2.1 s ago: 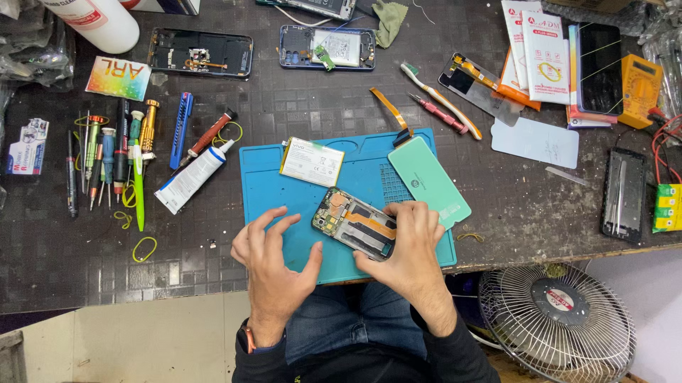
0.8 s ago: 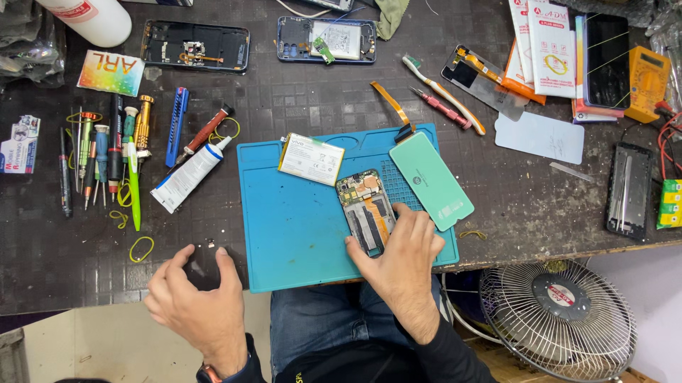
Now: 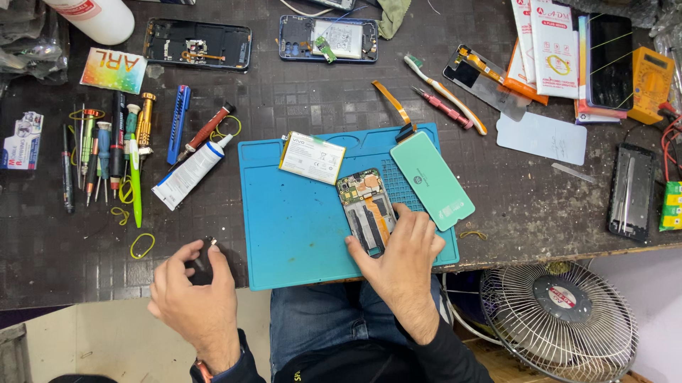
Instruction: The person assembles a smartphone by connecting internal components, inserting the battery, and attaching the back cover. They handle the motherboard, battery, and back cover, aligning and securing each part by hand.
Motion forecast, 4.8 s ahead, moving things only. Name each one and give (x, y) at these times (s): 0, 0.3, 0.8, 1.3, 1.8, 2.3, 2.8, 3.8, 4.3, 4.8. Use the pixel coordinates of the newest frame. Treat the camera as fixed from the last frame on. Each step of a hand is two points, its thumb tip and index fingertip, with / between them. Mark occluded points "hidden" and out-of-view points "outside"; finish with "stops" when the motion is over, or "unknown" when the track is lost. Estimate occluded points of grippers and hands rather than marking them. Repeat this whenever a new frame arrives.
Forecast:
open smartphone chassis with motherboard: (367, 212) (366, 211) (367, 214) (381, 212) (381, 212) (381, 212) (371, 220) stops
tiny phone component: (213, 242) (242, 246) (293, 253) (347, 261) (362, 251) (365, 197) (352, 194) (344, 198) stops
left hand: (215, 252)/(204, 248) (215, 244)/(202, 236) (239, 252)/(230, 252) (346, 269)/(344, 266) (351, 251)/(352, 244) (341, 230)/(333, 212) (340, 223)/(336, 204) (342, 222)/(336, 196) stops
right hand: (350, 242)/(400, 207) (350, 243)/(400, 206) (350, 256)/(389, 215) (349, 272)/(360, 258) (365, 256)/(372, 242) (368, 200)/(373, 191) (354, 196)/(355, 189) (349, 200)/(354, 192) stops

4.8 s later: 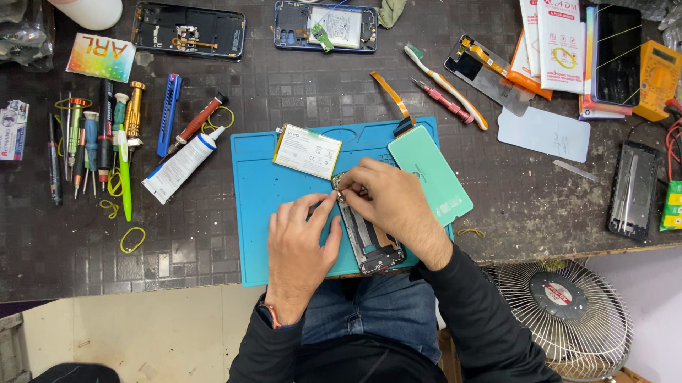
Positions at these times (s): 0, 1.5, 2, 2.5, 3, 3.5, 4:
open smartphone chassis with motherboard: (367, 229) (366, 227) (368, 227) (366, 217) (365, 219) (362, 225) (347, 228)
left hand: (337, 220)/(333, 195) (331, 214)/(331, 188) (337, 222)/(338, 188) (332, 223)/(336, 189) (328, 225)/(335, 191) (316, 230)/(325, 204) (277, 236)/(276, 222)
right hand: (344, 194)/(345, 188) (346, 191)/(347, 186) (346, 192)/(349, 187) (377, 218)/(382, 201) (348, 271)/(393, 227) (361, 266)/(399, 219) (360, 262)/(391, 205)

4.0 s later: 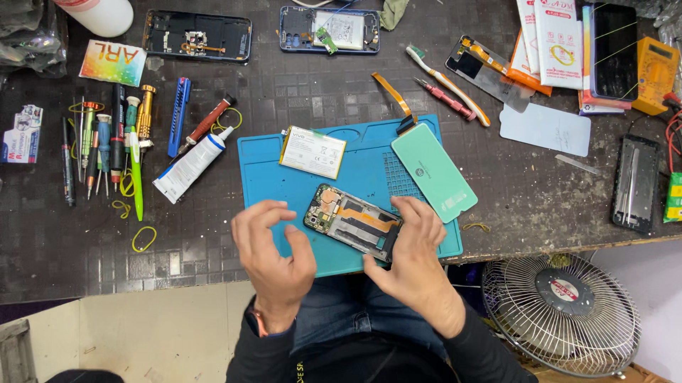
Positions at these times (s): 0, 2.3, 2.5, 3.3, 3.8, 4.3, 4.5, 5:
green-backed display panel with orange flex cable: (434, 171) (438, 168) (435, 172) (395, 226) (393, 247) (473, 258) (526, 223) (501, 218)
right hand: (367, 255)/(397, 198) (429, 191)/(471, 151) (422, 205)/(465, 160) (393, 271)/(416, 202) (427, 327)/(434, 228) (460, 292)/(494, 227) (536, 261)/(529, 201) (515, 248)/(503, 192)

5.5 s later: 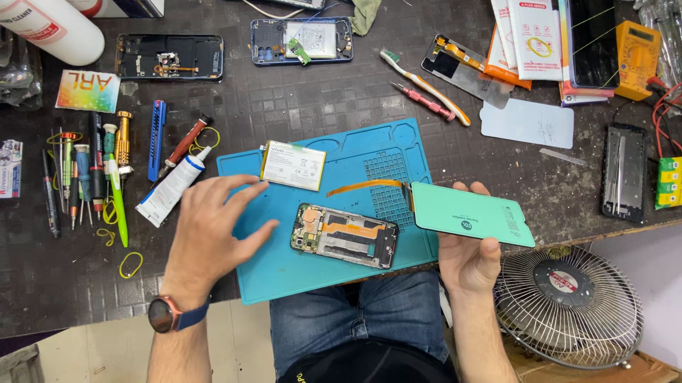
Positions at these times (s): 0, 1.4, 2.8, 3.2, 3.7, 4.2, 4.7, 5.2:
open smartphone chassis with motherboard: (344, 236) (344, 236) (344, 236) (344, 238) (345, 236) (358, 244) (326, 203) (320, 200)
green-backed display panel with orange flex cable: (471, 214) (470, 218) (468, 218) (466, 218) (468, 218) (473, 215) (483, 259) (472, 289)
left hand: (269, 224)/(256, 185) (132, 233)/(109, 223) unknown
right hand: (487, 240)/(473, 188) (483, 244)/(472, 193) (481, 241)/(469, 190) (482, 243)/(469, 190) (485, 241)/(471, 190) (500, 239)/(474, 190) (482, 283)/(500, 225) (445, 312)/(482, 246)

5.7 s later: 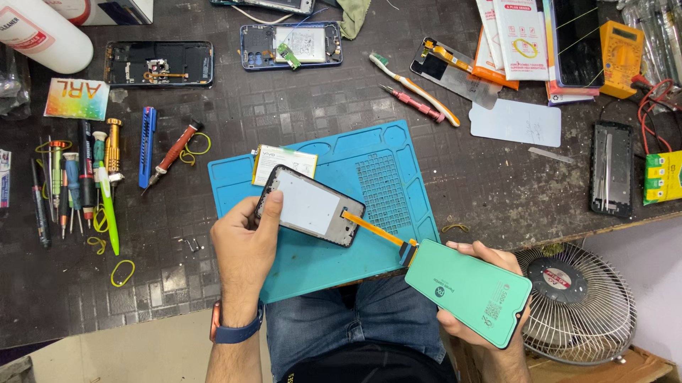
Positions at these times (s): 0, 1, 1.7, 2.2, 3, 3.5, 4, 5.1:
open smartphone chassis with motherboard: (310, 206) (312, 204) (299, 219) (314, 211) (325, 236) (322, 237) (318, 233) (317, 234)
green-backed display panel with orange flex cable: (468, 293) (345, 220) (318, 205) (319, 205) (319, 238) (322, 235) hidden hidden
left hand: (279, 194)/(278, 210) (290, 207)/(287, 198) (278, 214)/(289, 197) (285, 209)/(285, 195) (267, 211)/(281, 184) (278, 218)/(287, 204) (245, 231)/(290, 178) (274, 230)/(314, 182)
right hand: (439, 312)/(477, 244) (329, 248)/(363, 178) (312, 240)/(337, 176) (322, 233)/(340, 175) (350, 258)/(355, 236) (363, 243)/(360, 220) (336, 268)/(337, 263) (325, 254)/(320, 234)

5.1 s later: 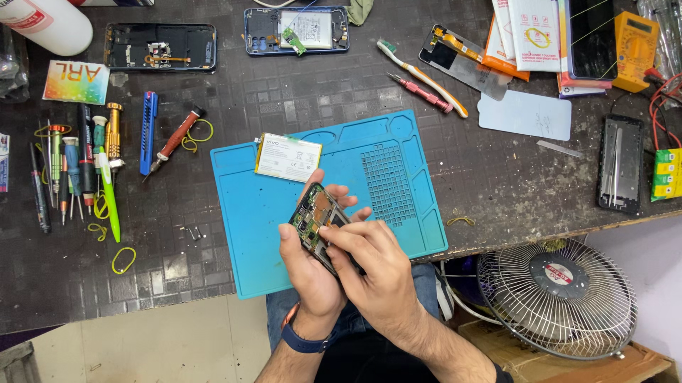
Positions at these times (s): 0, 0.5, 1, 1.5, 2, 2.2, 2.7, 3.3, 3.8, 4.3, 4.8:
left hand: (279, 224)/(320, 175) (283, 223)/(318, 177) (279, 221)/(312, 180) (285, 224)/(308, 181) (289, 225)/(307, 182) (291, 225)/(307, 183) (294, 226)/(310, 184) stops
right hand: (331, 249)/(326, 229) (335, 248)/(328, 230) (330, 249)/(325, 229) (334, 247)/(331, 224) (332, 242)/(328, 219) (333, 243)/(328, 220) (337, 239)/(342, 224) (340, 238)/(338, 228) stops

